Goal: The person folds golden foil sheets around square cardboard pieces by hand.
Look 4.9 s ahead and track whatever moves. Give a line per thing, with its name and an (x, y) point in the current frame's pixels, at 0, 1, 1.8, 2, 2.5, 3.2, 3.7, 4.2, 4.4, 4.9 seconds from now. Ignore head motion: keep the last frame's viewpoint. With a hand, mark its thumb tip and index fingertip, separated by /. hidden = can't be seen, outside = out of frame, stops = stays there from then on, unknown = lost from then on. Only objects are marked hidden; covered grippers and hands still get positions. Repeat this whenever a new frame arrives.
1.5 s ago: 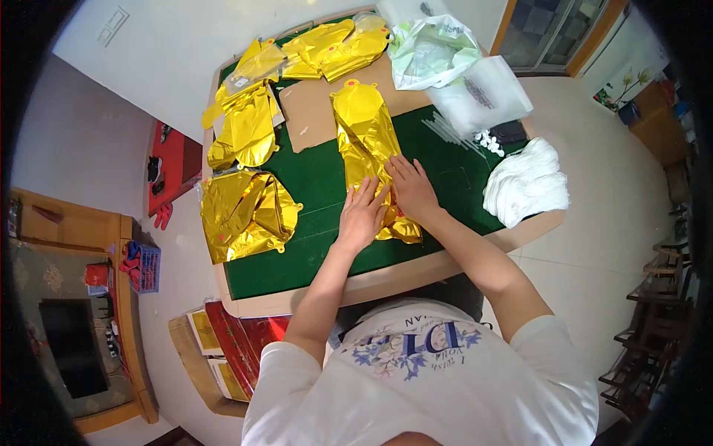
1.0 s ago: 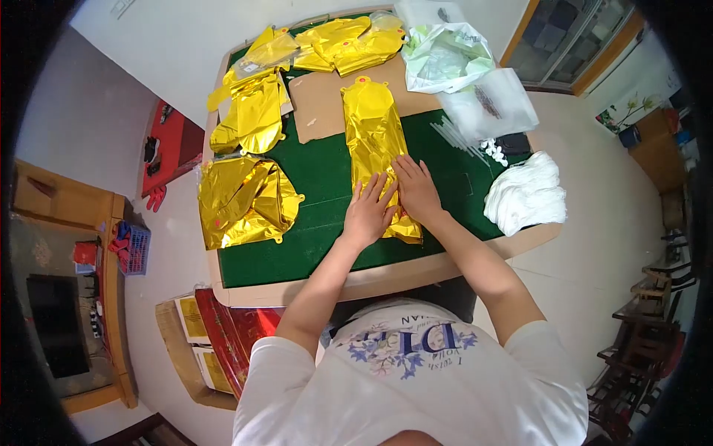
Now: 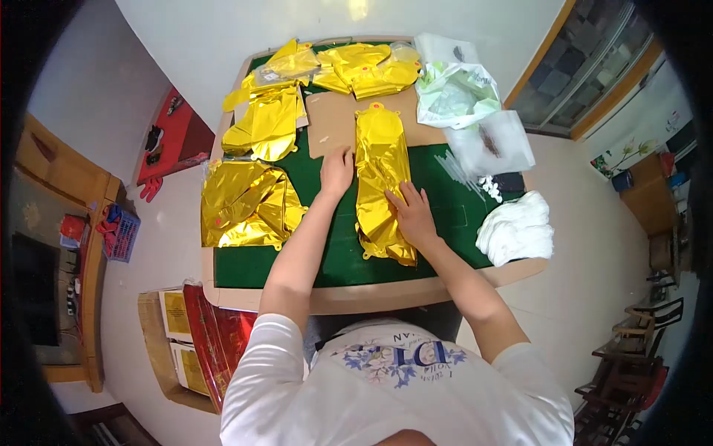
left hand: (350, 152)/(350, 147) (350, 130)/(348, 132) (384, 149)/(389, 132) (380, 152)/(383, 133) (363, 146)/(362, 134) (360, 145)/(357, 134) (376, 142)/(380, 130) (363, 149)/(362, 141) (363, 166)/(363, 151) (361, 161)/(357, 144)

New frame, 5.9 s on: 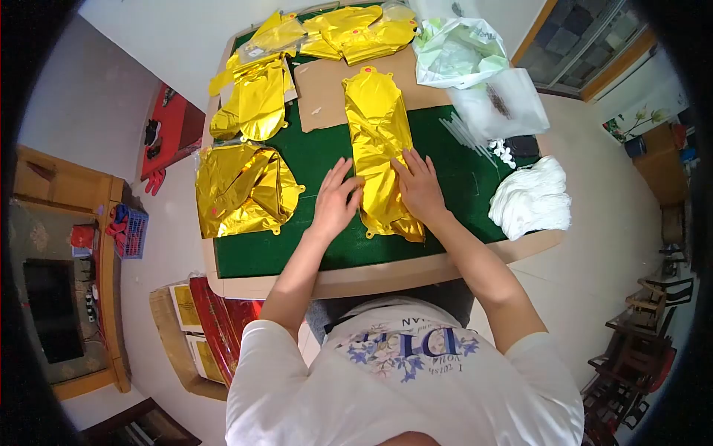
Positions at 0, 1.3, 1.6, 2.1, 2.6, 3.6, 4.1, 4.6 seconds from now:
left hand: (357, 188)/(360, 174) (342, 118)/(336, 115) (347, 118)/(347, 126) (350, 124)/(347, 135) (356, 141)/(349, 149) (357, 144)/(355, 150) (355, 133)/(351, 145) (358, 117)/(351, 122)

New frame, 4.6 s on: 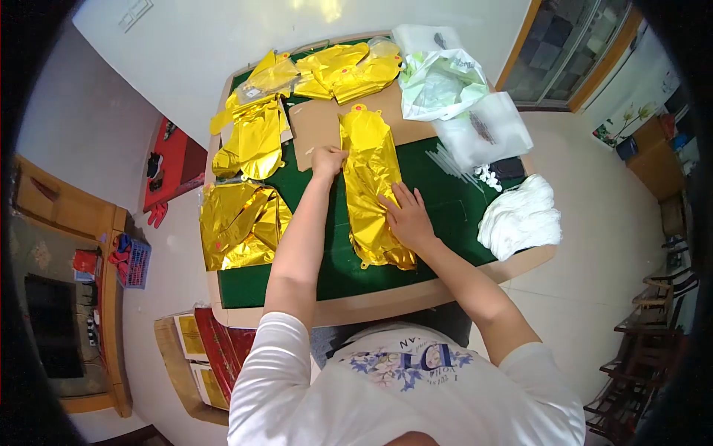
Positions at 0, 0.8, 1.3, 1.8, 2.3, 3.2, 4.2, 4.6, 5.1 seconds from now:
left hand: (349, 155)/(343, 160) (342, 185)/(343, 173) (358, 211)/(354, 190) (339, 218)/(338, 209) (359, 246)/(351, 245) (360, 239)/(362, 248) (361, 254)/(364, 262) (365, 254)/(368, 262) (351, 216)/(351, 205)

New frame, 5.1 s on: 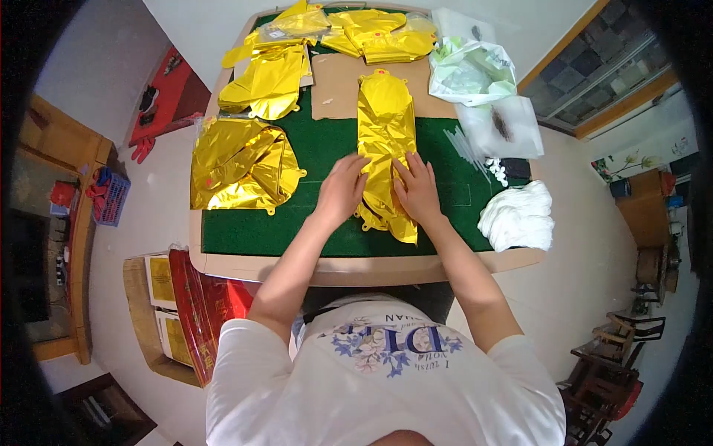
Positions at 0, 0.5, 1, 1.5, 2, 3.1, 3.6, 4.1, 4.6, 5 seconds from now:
stack of square cardboard cards: (306, 70) (306, 70) (306, 70) (306, 70) (306, 70) (306, 70) (306, 70) (301, 88) hidden hidden
pile of folded gold foil balloons: (265, 83) (265, 83) (265, 83) (265, 83) (259, 77) (257, 73) (240, 59) stops
left hand: (365, 174)/(367, 163) (376, 151)/(374, 131) (366, 116)/(362, 99) (327, 104)/(325, 96) (302, 89)/(303, 86) (301, 84)/(301, 83) (287, 54)/(283, 55) (315, 113)/(315, 97) (312, 100)/(309, 92) (313, 110)/(308, 99)

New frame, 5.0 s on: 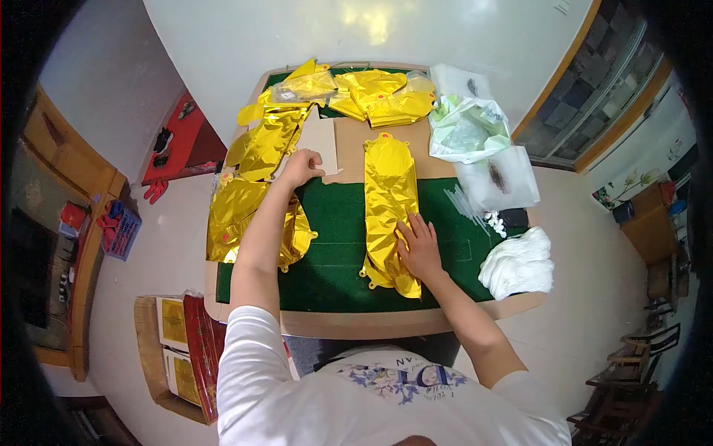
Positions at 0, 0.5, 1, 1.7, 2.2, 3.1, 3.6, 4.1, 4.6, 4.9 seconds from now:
square cardboard card with hang slot: (316, 143) (317, 139) (317, 139) (288, 104) (309, 231) (314, 256) (309, 277) (331, 290) (337, 291) (337, 296)
left hand: (323, 175)/(318, 164) (321, 171)/(318, 156) (323, 168)/(318, 154) (266, 90)/(264, 88) (339, 243)/(344, 234) (292, 234)/(292, 223) (290, 247)/(284, 243) (194, 229)/(190, 219) (318, 284)/(305, 261) (309, 283)/(301, 267)

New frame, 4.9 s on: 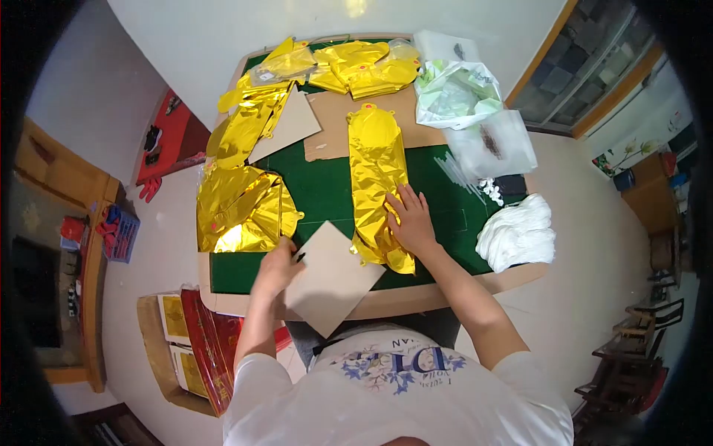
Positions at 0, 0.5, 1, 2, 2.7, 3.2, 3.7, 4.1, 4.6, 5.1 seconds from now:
square cardboard card with hang slot: (329, 277) (344, 152) (374, 152) (374, 161) (378, 165) (379, 165) stops
left hand: (298, 266)/(289, 249) (318, 115)/(322, 112) (372, 193)/(378, 178) (380, 198)/(383, 182) (355, 194)/(365, 182) (346, 204)/(357, 193) (346, 209)/(356, 198) stops
right hand: (392, 214)/(390, 195) (391, 215)/(390, 196) (392, 215)/(391, 196) (413, 183)/(420, 169) (405, 201)/(398, 190) (415, 201)/(405, 191) (418, 203)/(406, 192) (426, 207)/(416, 193) (420, 211)/(420, 196) (410, 214)/(402, 198)

